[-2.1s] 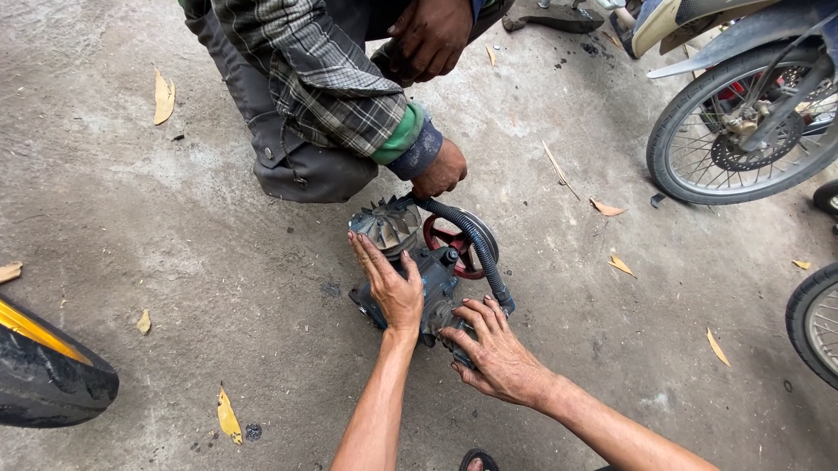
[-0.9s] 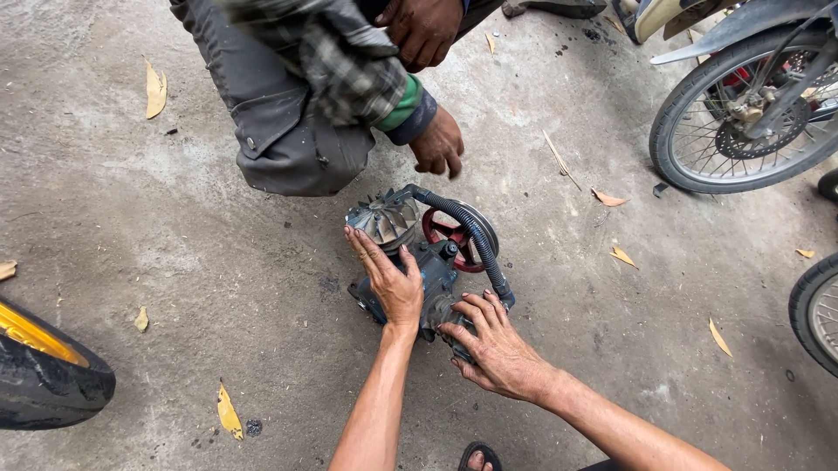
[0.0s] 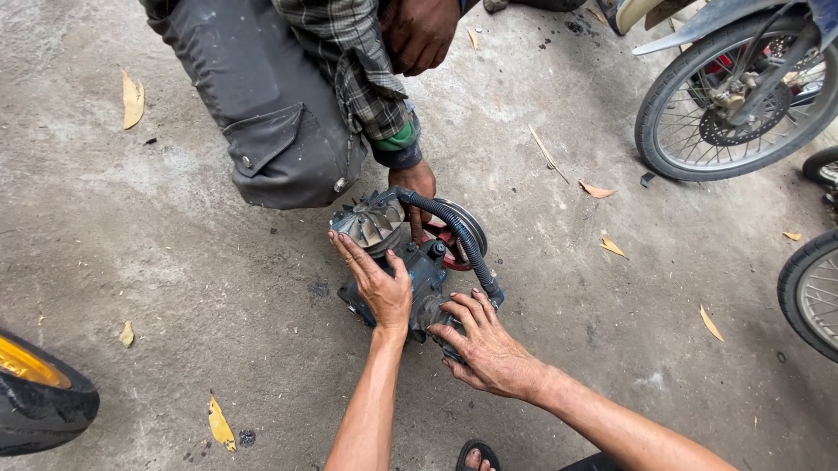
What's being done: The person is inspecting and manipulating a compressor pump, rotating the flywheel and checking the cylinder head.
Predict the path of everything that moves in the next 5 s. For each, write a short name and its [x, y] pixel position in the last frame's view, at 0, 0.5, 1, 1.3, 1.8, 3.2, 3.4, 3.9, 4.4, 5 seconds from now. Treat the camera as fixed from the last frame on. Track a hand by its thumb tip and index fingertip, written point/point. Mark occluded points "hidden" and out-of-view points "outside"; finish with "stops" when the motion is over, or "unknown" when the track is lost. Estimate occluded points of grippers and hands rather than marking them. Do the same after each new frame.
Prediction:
left hand: [386, 251]/[341, 237] [385, 251]/[343, 237] [386, 251]/[342, 236] [386, 251]/[342, 237] [385, 252]/[343, 236] [399, 282]/[386, 256] [397, 266]/[371, 233] [403, 278]/[383, 250] [403, 269]/[379, 244] [401, 274]/[377, 242]

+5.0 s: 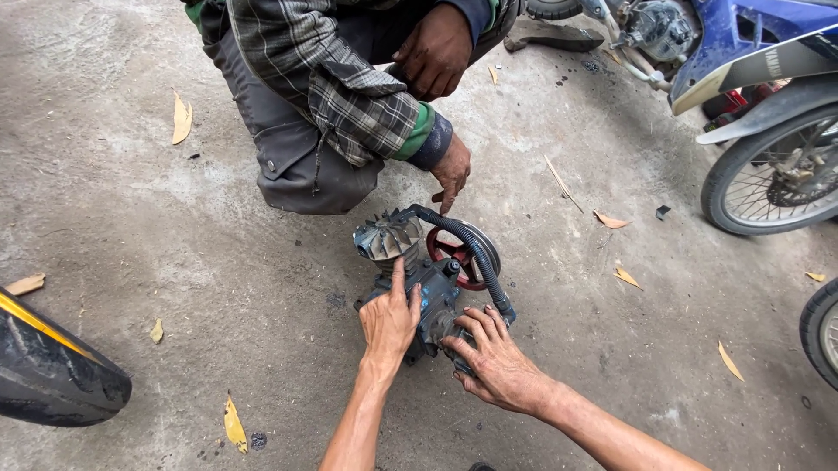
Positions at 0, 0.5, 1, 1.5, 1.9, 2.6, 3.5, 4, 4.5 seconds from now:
left hand: [417, 288]/[397, 257] [410, 289]/[397, 256] [409, 294]/[397, 259] [412, 297]/[399, 261] [459, 384]/[459, 313] [467, 382]/[483, 317] [462, 393]/[481, 329] stops
right hand: [461, 378]/[446, 341] [463, 379]/[447, 342] [465, 381]/[448, 342] [465, 382]/[448, 342] [475, 329]/[470, 301] [455, 211]/[465, 225] [462, 215]/[477, 229] [514, 307]/[508, 303] [449, 217]/[466, 231]

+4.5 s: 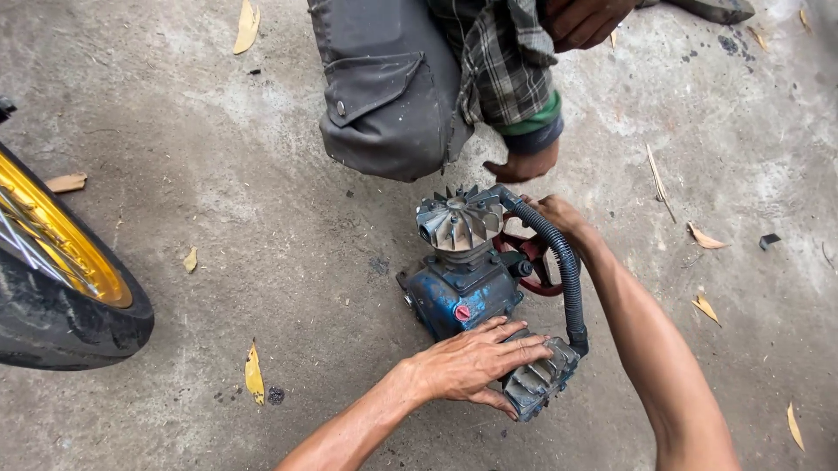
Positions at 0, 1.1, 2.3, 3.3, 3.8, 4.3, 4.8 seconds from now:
right hand: [527, 202]/[543, 222] [566, 284]/[573, 258] [554, 292]/[558, 288] [570, 323]/[567, 316] [516, 208]/[530, 224] [574, 302]/[575, 291] [533, 221]/[538, 230]

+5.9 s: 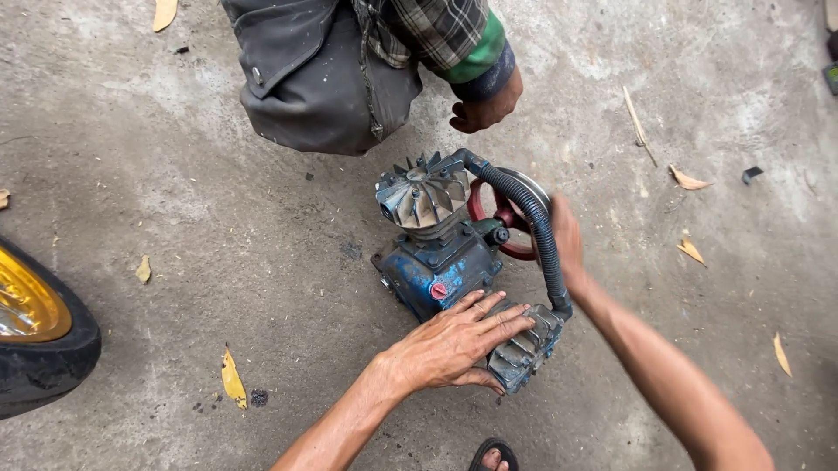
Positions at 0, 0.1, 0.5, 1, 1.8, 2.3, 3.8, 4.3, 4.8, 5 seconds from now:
left hand: [499, 392]/[533, 321] [498, 391]/[533, 321] [498, 394]/[533, 323] [497, 395]/[532, 323] [447, 290]/[444, 235] [391, 195]/[390, 161] [387, 207]/[386, 169] stops
right hand: [514, 217]/[535, 204] [533, 239]/[544, 229] [559, 167]/[559, 186] [539, 227]/[533, 226] [484, 164]/[493, 162] [494, 169]/[497, 172] [568, 298]/[557, 262] [510, 208]/[512, 187] [539, 182]/[540, 182] [493, 172]/[496, 179]

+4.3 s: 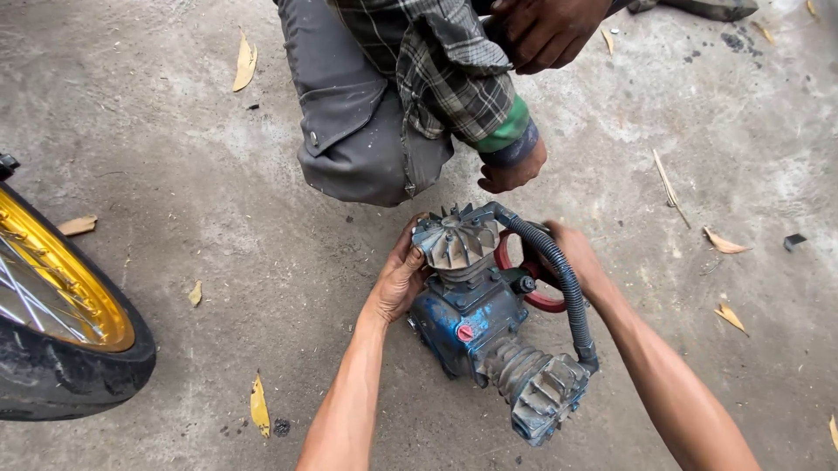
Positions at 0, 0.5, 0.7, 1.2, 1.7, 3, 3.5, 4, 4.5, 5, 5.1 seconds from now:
right hand: [538, 253]/[540, 234] [566, 231]/[568, 230] [522, 219]/[525, 225] [584, 262]/[586, 260] [550, 274]/[551, 261] [568, 221]/[571, 212] [579, 340]/[577, 316] [500, 222]/[510, 226] [586, 309]/[593, 296] [517, 235]/[523, 231] [545, 275]/[544, 259]

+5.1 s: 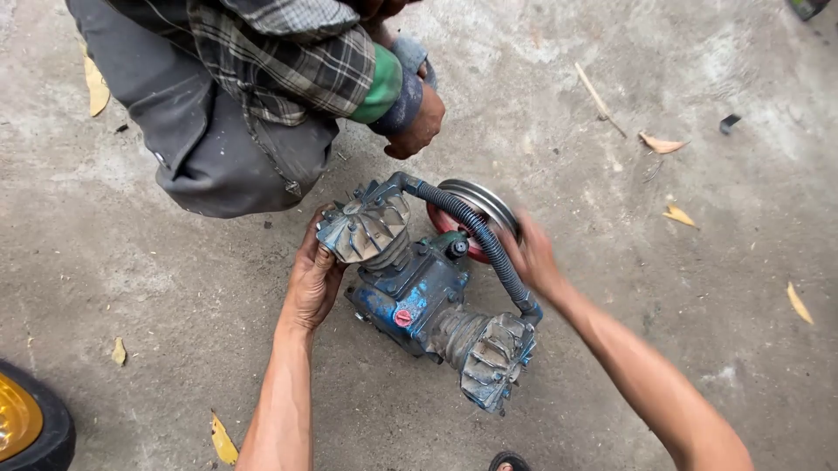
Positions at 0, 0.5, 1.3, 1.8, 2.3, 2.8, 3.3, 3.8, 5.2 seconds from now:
left hand: [325, 243]/[326, 202] [324, 244]/[325, 201] [323, 240]/[322, 200] [321, 246]/[323, 202] [323, 245]/[325, 203] [324, 245]/[326, 201] [322, 245]/[319, 204] [326, 246]/[323, 204] [345, 275]/[336, 229]
right hand: [486, 229]/[483, 211] [442, 166]/[458, 167] [458, 169]/[468, 166] [526, 288]/[522, 263] [432, 193]/[452, 192] [524, 231]/[526, 213] [460, 206]/[470, 207] [473, 167]/[480, 167] [458, 192]/[466, 188]

